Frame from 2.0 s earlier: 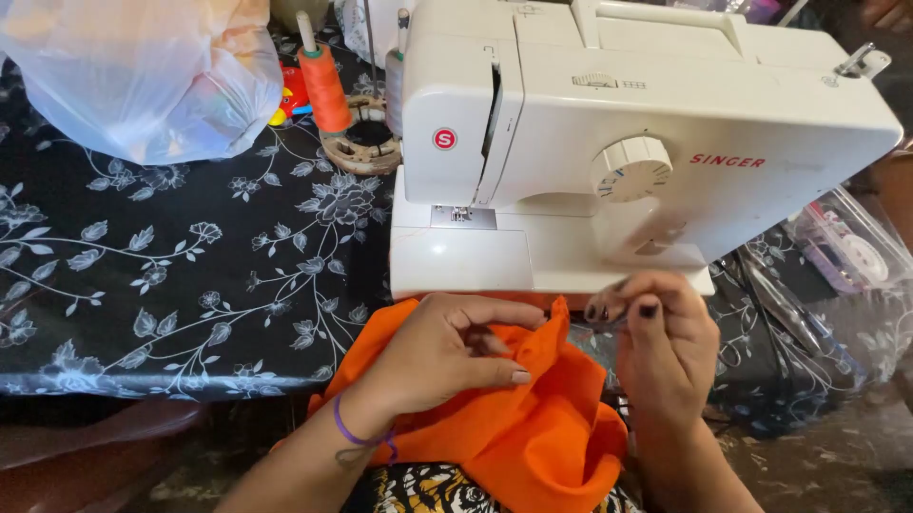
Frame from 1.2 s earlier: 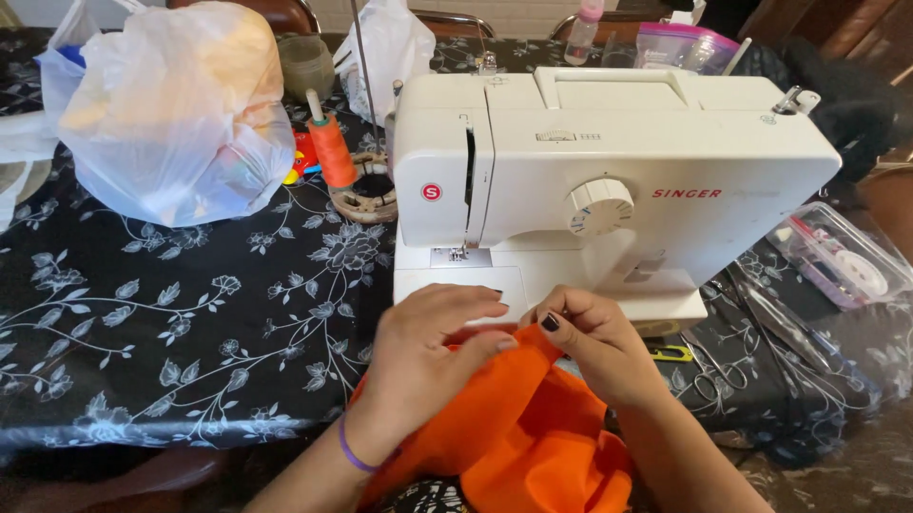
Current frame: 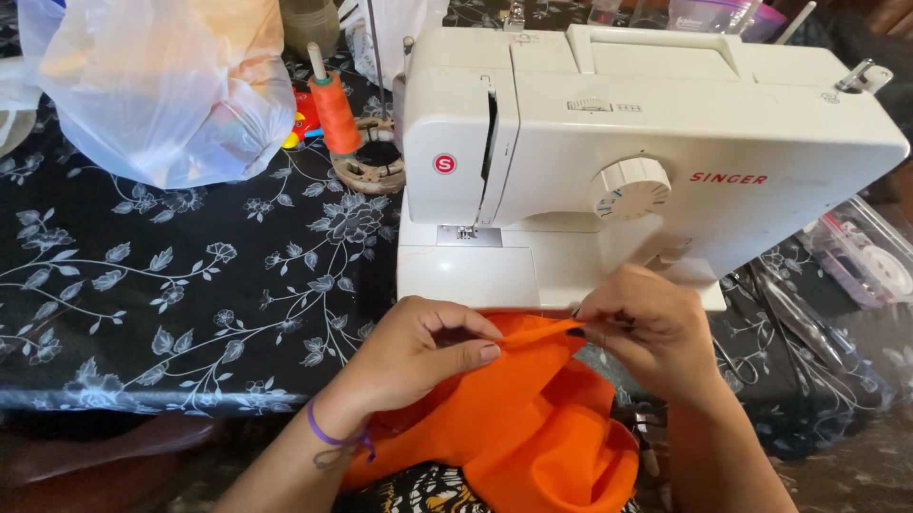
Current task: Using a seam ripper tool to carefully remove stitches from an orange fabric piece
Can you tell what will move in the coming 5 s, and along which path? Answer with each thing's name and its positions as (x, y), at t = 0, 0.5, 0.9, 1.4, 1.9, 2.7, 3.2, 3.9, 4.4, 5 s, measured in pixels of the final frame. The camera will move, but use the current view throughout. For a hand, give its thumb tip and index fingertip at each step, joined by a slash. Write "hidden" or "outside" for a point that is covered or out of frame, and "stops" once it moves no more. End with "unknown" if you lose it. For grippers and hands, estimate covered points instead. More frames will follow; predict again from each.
orange fabric piece: (511, 405) (504, 397) (485, 404) (479, 414) (497, 404) (504, 392) stops
blue-handled seam ripper: hidden hidden hidden hidden (626, 391) (562, 315) (553, 327) (566, 321) (561, 353) (566, 320)
left hand: (497, 350)/(504, 344) (478, 340)/(480, 332) (440, 311)/(446, 322) (476, 358)/(478, 323) (517, 343)/(517, 294) (522, 351)/(521, 301) (523, 353)/(524, 303) (527, 353)/(529, 304) (524, 345)/(530, 299) (529, 353)/(529, 302)
right hand: (577, 316)/(583, 322) (598, 284)/(589, 287) (557, 375)/(561, 386) (517, 441)/(522, 440) (680, 369)/(607, 395) (595, 301)/(608, 296) (582, 304)/(592, 299) (602, 310)/(618, 308) (593, 332)/(607, 332) (602, 307)/(617, 308)

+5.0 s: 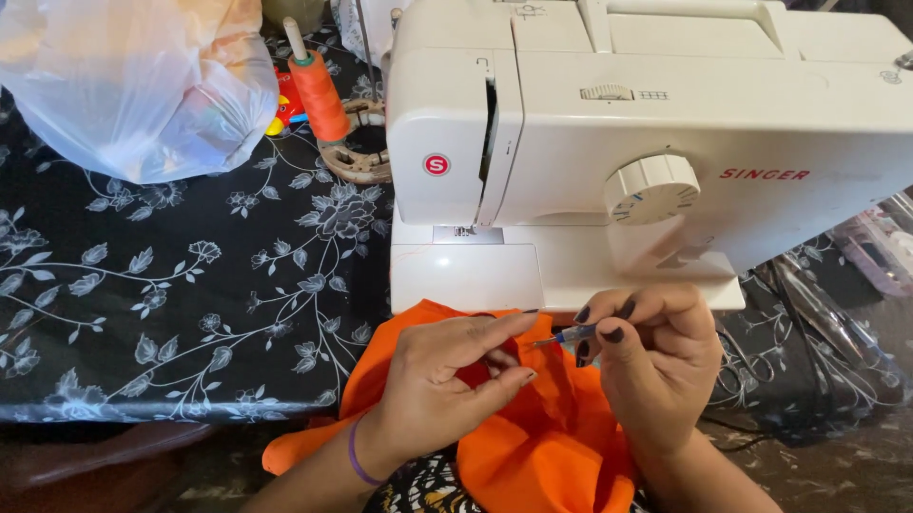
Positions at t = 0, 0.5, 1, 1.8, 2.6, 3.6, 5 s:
blue-handled seam ripper: (573, 335) (578, 420) (574, 328) (584, 333) (611, 396) (587, 369) (585, 333)
left hand: (532, 369)/(532, 315) (526, 359)/(527, 305) (533, 370)/(534, 316) (530, 366)/(533, 304) (527, 364)/(525, 291) (526, 355)/(527, 286) (531, 363)/(532, 287)
right hand: (614, 322)/(630, 321) (607, 393)/(619, 379) (612, 315)/(628, 314) (626, 321)/(642, 318) (641, 348)/(639, 337) (629, 349)/(634, 337) (626, 327)/(645, 329)

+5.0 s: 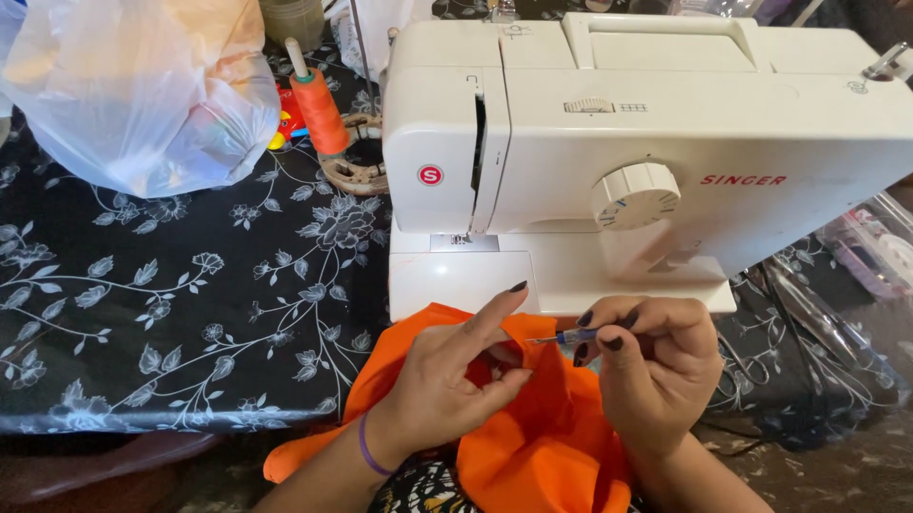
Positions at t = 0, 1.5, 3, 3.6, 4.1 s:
blue-handled seam ripper: (575, 336) (571, 421) (571, 340) (569, 347) (561, 362)
right hand: (613, 329)/(632, 331) (603, 406)/(627, 397) (606, 343)/(633, 348) (603, 350)/(625, 353) (592, 355)/(617, 358)

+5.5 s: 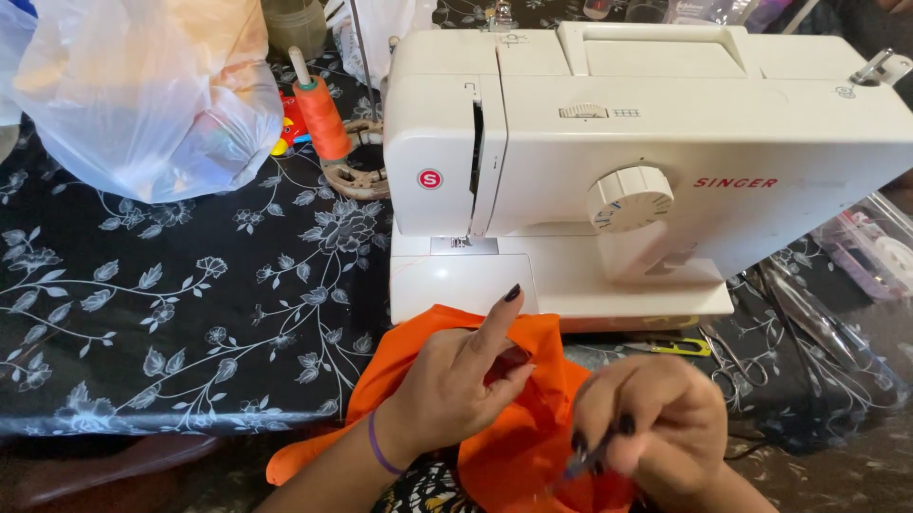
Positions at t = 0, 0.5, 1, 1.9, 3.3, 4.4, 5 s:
blue-handled seam ripper: (585, 459) (570, 337) (570, 340) hidden (565, 349) (570, 349) (574, 350)
right hand: (614, 451)/(634, 430) (604, 330)/(625, 336) (607, 329)/(626, 334) (648, 485)/(652, 469) (596, 321)/(604, 321) (601, 337)/(619, 343) (605, 349)/(630, 353)

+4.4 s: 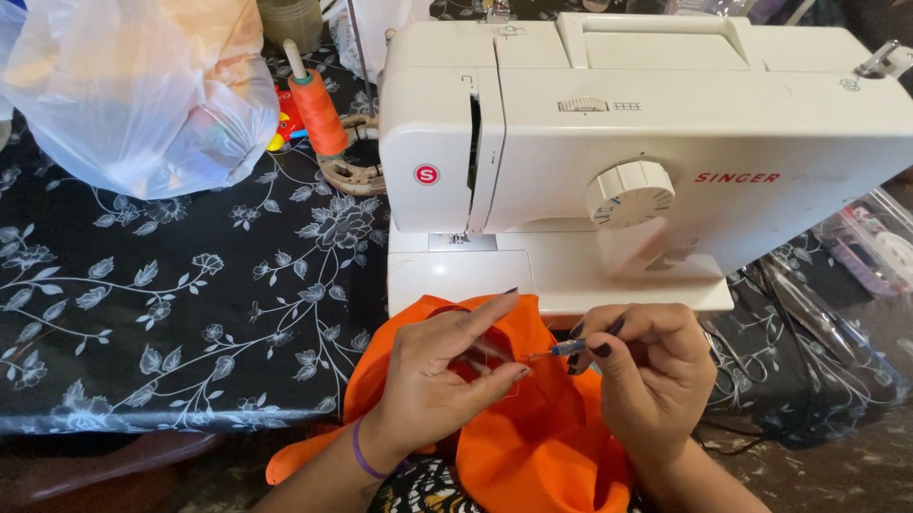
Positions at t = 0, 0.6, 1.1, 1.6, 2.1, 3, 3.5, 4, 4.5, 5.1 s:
right hand: (601, 335)/(619, 341) (605, 348)/(630, 352) (603, 351)/(626, 357) (605, 341)/(625, 347) (606, 315)/(618, 316) (600, 326)/(617, 331) (607, 341)/(628, 350) (604, 337)/(623, 344) (619, 350)/(637, 353) (605, 345)/(624, 351)

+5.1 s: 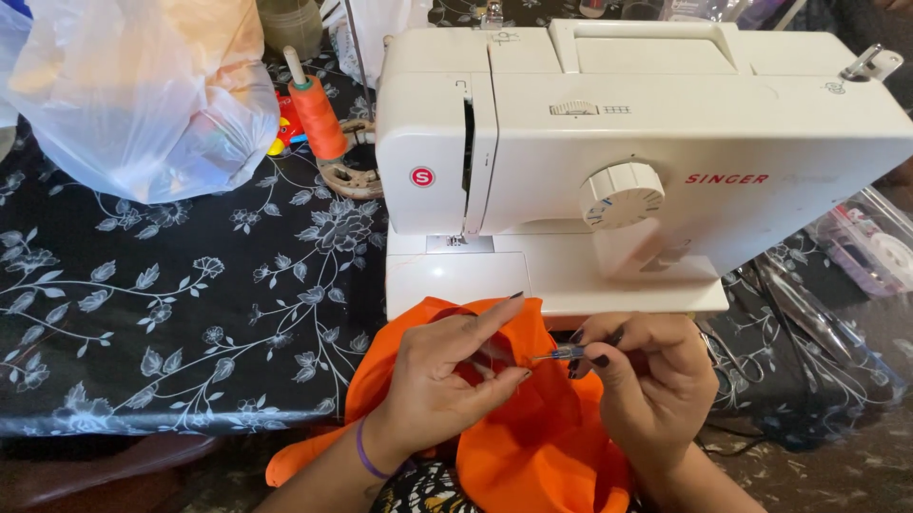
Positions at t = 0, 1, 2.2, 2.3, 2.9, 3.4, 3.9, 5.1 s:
blue-handled seam ripper: (569, 352) (568, 349) (564, 418) (571, 405) (572, 344) (571, 346) (570, 345) (573, 338)
right hand: (600, 344)/(619, 351) (597, 343)/(620, 350) (588, 395)/(612, 389) (600, 385)/(622, 384) (604, 338)/(625, 342) (603, 339)/(623, 345) (602, 332)/(621, 338) (603, 328)/(624, 336)

